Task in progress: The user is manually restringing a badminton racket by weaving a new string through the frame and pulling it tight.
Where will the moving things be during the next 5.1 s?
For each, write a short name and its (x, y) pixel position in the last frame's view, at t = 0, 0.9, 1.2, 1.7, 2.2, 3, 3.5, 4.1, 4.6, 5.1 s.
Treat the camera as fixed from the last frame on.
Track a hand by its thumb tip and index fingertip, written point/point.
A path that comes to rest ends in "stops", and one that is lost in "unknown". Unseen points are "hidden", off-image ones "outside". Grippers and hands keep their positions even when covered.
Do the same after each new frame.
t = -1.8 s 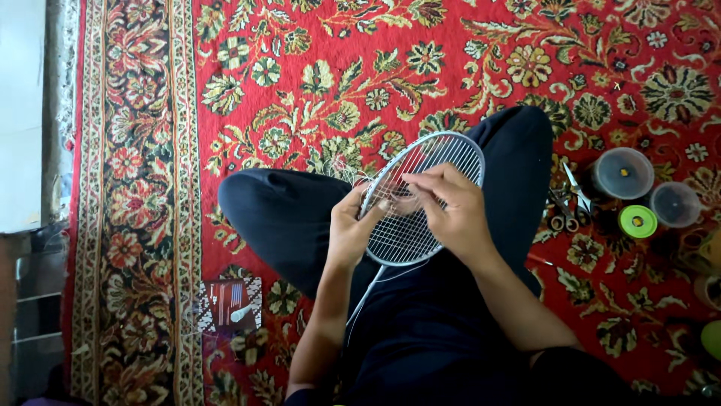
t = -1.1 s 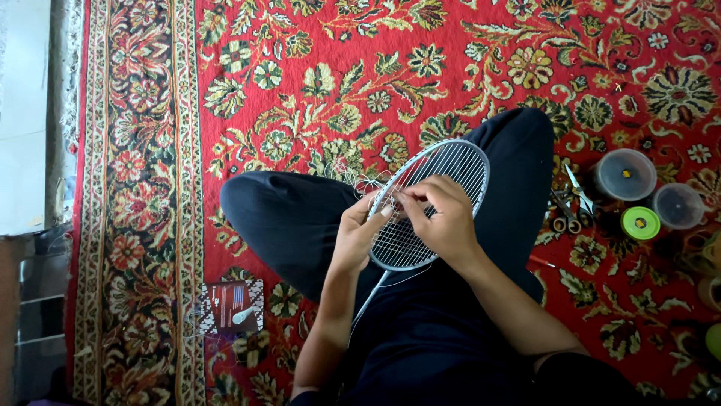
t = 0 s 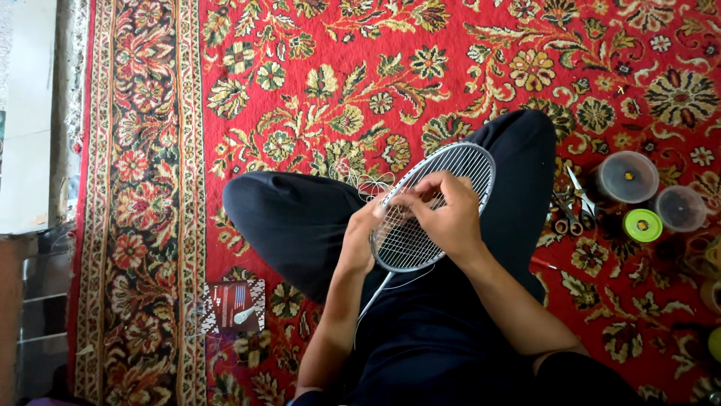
white badminton racket: (430, 210) (374, 190) (351, 189) (367, 190) (353, 188) (315, 184) (356, 191) (340, 186) (362, 189) (311, 189)
white racket string: (374, 186) (438, 200) (465, 189) (423, 209) (441, 163) (439, 166) (415, 212) (438, 179) (433, 196) (449, 181)
left hand: (386, 208)/(397, 190) (335, 139)/(331, 153) (300, 145)/(300, 157) (319, 142)/(318, 154) (304, 143)/(302, 155) (252, 147)/(262, 157) (300, 143)/(307, 159) (284, 148)/(287, 157) (308, 148)/(311, 159) (246, 154)/(259, 161)
right hand: (398, 196)/(417, 189) (450, 188)/(452, 194) (560, 145)/(558, 149) (428, 201)/(429, 210) (466, 181)/(485, 185) (507, 152)/(524, 178) (416, 204)/(414, 193) (474, 168)/(474, 169) (409, 215)/(417, 215) (548, 158)/(537, 175)

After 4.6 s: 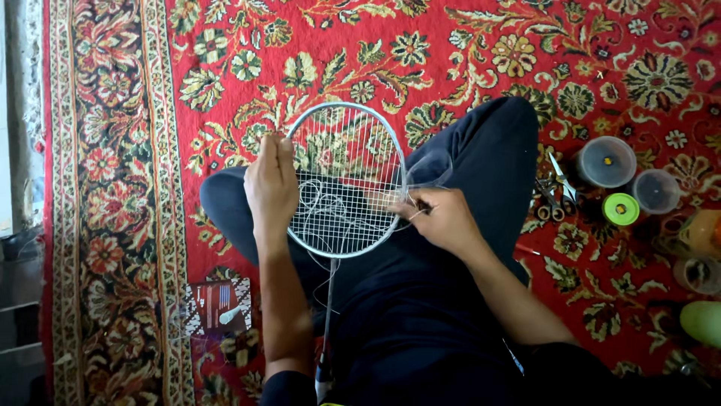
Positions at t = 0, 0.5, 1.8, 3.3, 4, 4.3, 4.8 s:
white badminton racket: (344, 184) (292, 185) (325, 185) stops
white racket string: (417, 189) (433, 172) (412, 205) (381, 202) (398, 201) (382, 207) (385, 205)
left hand: (285, 143)/(289, 155) (220, 151)/(234, 158) (273, 143)/(277, 150) (348, 215)/(361, 219) (316, 216)/(335, 213) (319, 216)/(340, 215) (331, 215)/(353, 219)
right hand: (394, 210)/(401, 209) (531, 146)/(521, 164) (424, 231)/(425, 232) (427, 202)/(437, 151) (468, 147)/(465, 144) (414, 190)/(414, 191) (373, 211)/(372, 202)

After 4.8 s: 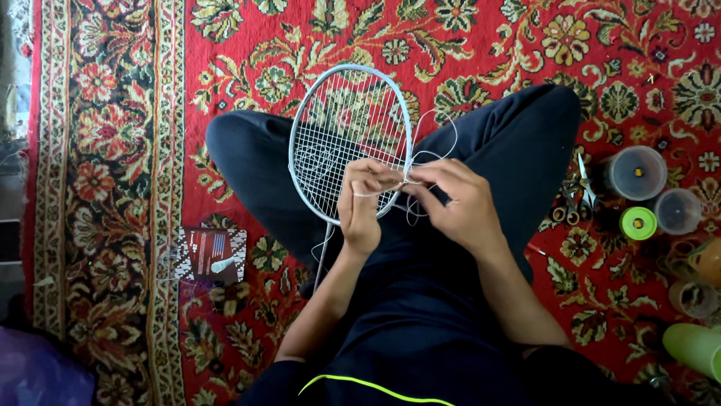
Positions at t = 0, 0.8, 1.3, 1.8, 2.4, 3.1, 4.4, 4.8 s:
left hand: (355, 181)/(377, 189) (410, 185)/(415, 173) (413, 179)/(415, 169) (413, 181)/(417, 168) (419, 187)/(415, 168) (417, 185)/(417, 173) (419, 179)/(422, 180) (418, 187)/(419, 188)
right hand: (405, 184)/(405, 175) (428, 170)/(422, 165) (420, 172)/(420, 169) (427, 176)/(424, 181) (433, 169)/(422, 175) (429, 166)/(423, 177) (446, 175)/(425, 172) (425, 181)/(427, 187)

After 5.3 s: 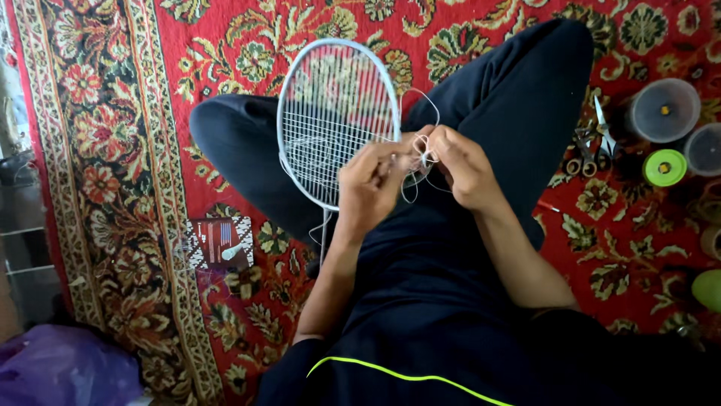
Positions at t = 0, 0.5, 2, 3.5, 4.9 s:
white badminton racket: (338, 131) (338, 131) (338, 131) (338, 131) (311, 137)
white racket string: (422, 156) (427, 169) (419, 142) (424, 162) (407, 148)
left hand: (406, 158)/(408, 148) (361, 166)/(365, 178) (367, 168)/(379, 179) (403, 224)/(409, 216) (231, 91)/(240, 105)
right hand: (440, 142)/(435, 163) (434, 148)/(433, 125) (399, 176)/(401, 171) (459, 130)/(460, 129) (533, 111)/(510, 127)

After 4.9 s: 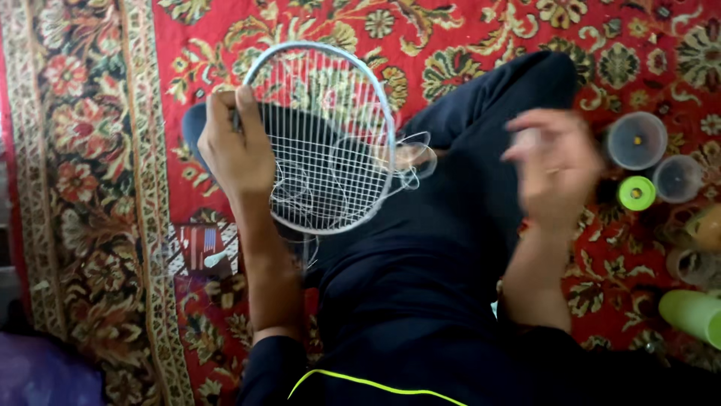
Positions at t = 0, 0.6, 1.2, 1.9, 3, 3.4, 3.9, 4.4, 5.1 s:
white badminton racket: (318, 143) (305, 135) (332, 136) (220, 131) (276, 136) (345, 142) (299, 131) (322, 140) (363, 167)
white racket string: (411, 160) (414, 139) (421, 147) (339, 138) (401, 144) (424, 187) (454, 130) (416, 153) (441, 215)
left hand: (243, 94)/(248, 107) (225, 92)/(230, 105) (254, 90)/(261, 105) (123, 101)/(144, 109) (177, 95)/(189, 104) (264, 91)/(272, 108) (219, 88)/(228, 107) (237, 92)/(248, 112) (260, 110)/(275, 120)
right hand: (533, 132)/(510, 146) (536, 106)/(517, 102) (434, 160)/(446, 148) (553, 135)/(568, 140) (559, 75)/(570, 50) (431, 166)/(432, 155) (521, 84)/(514, 86) (510, 101)/(509, 88) (470, 155)/(475, 178)

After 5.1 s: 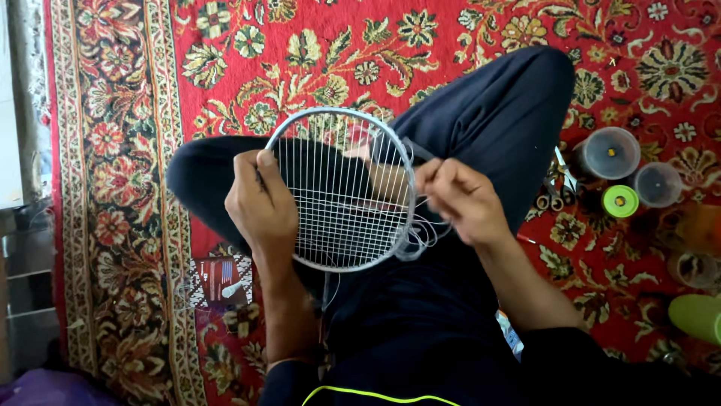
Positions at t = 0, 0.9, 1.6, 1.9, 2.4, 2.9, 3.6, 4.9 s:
white badminton racket: (339, 194) (354, 200) (321, 195) (296, 194) (348, 187) (306, 183) (350, 185) (338, 180)
white racket string: (417, 231) (424, 202) (407, 190) (390, 156) (414, 182) (427, 145) (410, 190) (404, 177)
left hand: (260, 157)/(273, 164) (302, 158)/(303, 174) (258, 162)/(263, 176) (226, 164)/(239, 181) (283, 149)/(290, 161) (233, 154)/(250, 165) (284, 147)/(292, 158) (273, 142)/(281, 156)
right hand: (435, 180)/(442, 198) (428, 197)/(430, 194) (449, 158)/(449, 167) (520, 110)/(512, 89) (414, 197)/(417, 201) (563, 88)/(557, 87) (418, 193)/(422, 195) (399, 220)/(403, 193)

